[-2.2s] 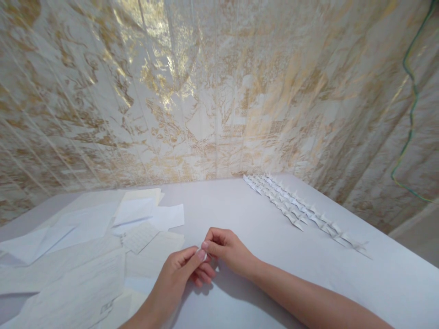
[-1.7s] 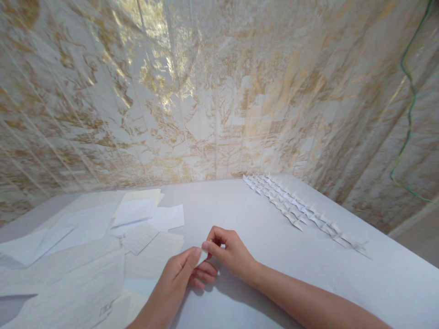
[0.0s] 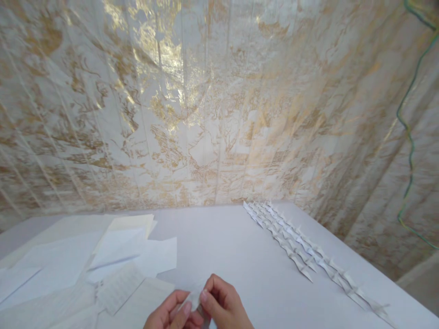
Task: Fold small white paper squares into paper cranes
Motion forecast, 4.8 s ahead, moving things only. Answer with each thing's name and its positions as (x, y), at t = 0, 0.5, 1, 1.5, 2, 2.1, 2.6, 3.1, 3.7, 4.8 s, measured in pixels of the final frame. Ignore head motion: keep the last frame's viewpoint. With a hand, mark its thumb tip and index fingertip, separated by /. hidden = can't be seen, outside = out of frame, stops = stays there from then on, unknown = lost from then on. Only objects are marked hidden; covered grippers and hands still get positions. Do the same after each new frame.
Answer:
right hand: (202, 296)/(205, 302) (197, 312)/(197, 316) (198, 305)/(198, 307) (200, 298)/(202, 300) (201, 298)/(204, 300) (200, 300)/(203, 304) (200, 303)/(198, 303) (201, 299)/(199, 306) (203, 296)/(200, 304) (202, 295)/(203, 303)

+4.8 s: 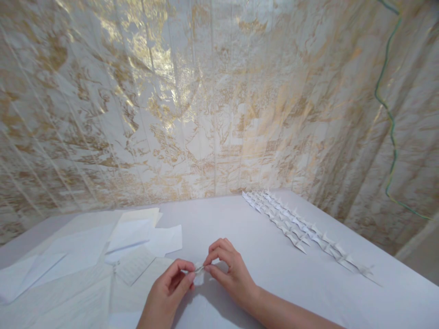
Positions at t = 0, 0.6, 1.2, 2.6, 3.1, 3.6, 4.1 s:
left hand: (194, 269)/(194, 274) (194, 276)/(195, 281) (191, 270)/(189, 282) unknown
right hand: (204, 265)/(205, 270) (199, 272)/(203, 276) (204, 277)/(207, 268) (196, 275)/(205, 278) (196, 278)/(204, 279) (196, 277)/(204, 280) (201, 278)/(204, 280)

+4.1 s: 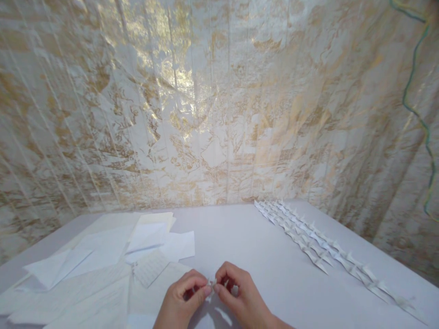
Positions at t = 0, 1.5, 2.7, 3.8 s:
small white folded paper crane: (211, 287) (214, 278) (215, 285) (212, 287)
right hand: (214, 288)/(217, 291) (211, 280)/(218, 287) (211, 286)/(217, 292) (209, 286)/(215, 296)

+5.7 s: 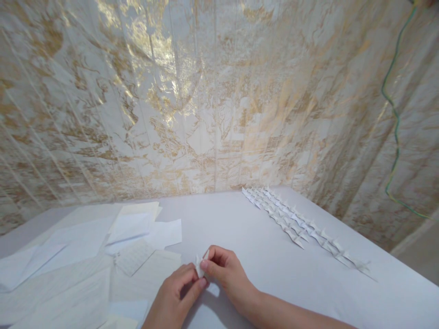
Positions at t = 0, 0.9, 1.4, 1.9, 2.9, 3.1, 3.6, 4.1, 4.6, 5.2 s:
left hand: (207, 275)/(198, 292) (196, 268)/(192, 278) (196, 267)/(194, 279) (198, 269)/(196, 280) (198, 269)/(198, 278) (201, 268)/(201, 276) (197, 269)/(196, 281) (196, 271)/(192, 285) (199, 269)/(195, 284) (195, 265)/(184, 283)
right hand: (201, 263)/(208, 270) (197, 265)/(199, 274) (195, 266)/(200, 272) (197, 265)/(197, 270) (199, 268)/(197, 276) (199, 270)/(197, 277) (199, 266)/(201, 274) (197, 267)/(201, 276) (200, 265)/(199, 267) (197, 271)/(199, 277)

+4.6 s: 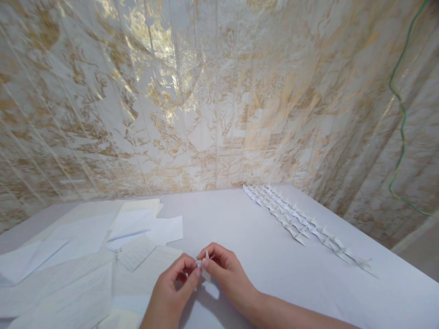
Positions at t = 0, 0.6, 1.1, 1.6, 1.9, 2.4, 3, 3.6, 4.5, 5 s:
small white folded paper crane: (203, 262) (197, 268) (201, 271) (201, 270) (199, 264) (199, 264) (199, 266) (200, 269) (196, 272) (197, 279)
left hand: (201, 265)/(196, 280) (196, 261)/(185, 279) (203, 267)/(191, 282) (201, 265)/(196, 276) (199, 263)/(195, 269) (196, 265)/(193, 273) (200, 270)/(196, 265) (204, 274)/(189, 289) (197, 276)/(195, 285) (196, 277)/(199, 283)
right hand: (201, 262)/(200, 263) (199, 268)/(200, 273) (200, 267)/(206, 254) (196, 262)/(203, 267) (197, 264)/(201, 264) (197, 265)/(206, 260) (198, 261)/(204, 272) (199, 260)/(202, 272) (196, 274)/(199, 270) (201, 275)/(202, 276)

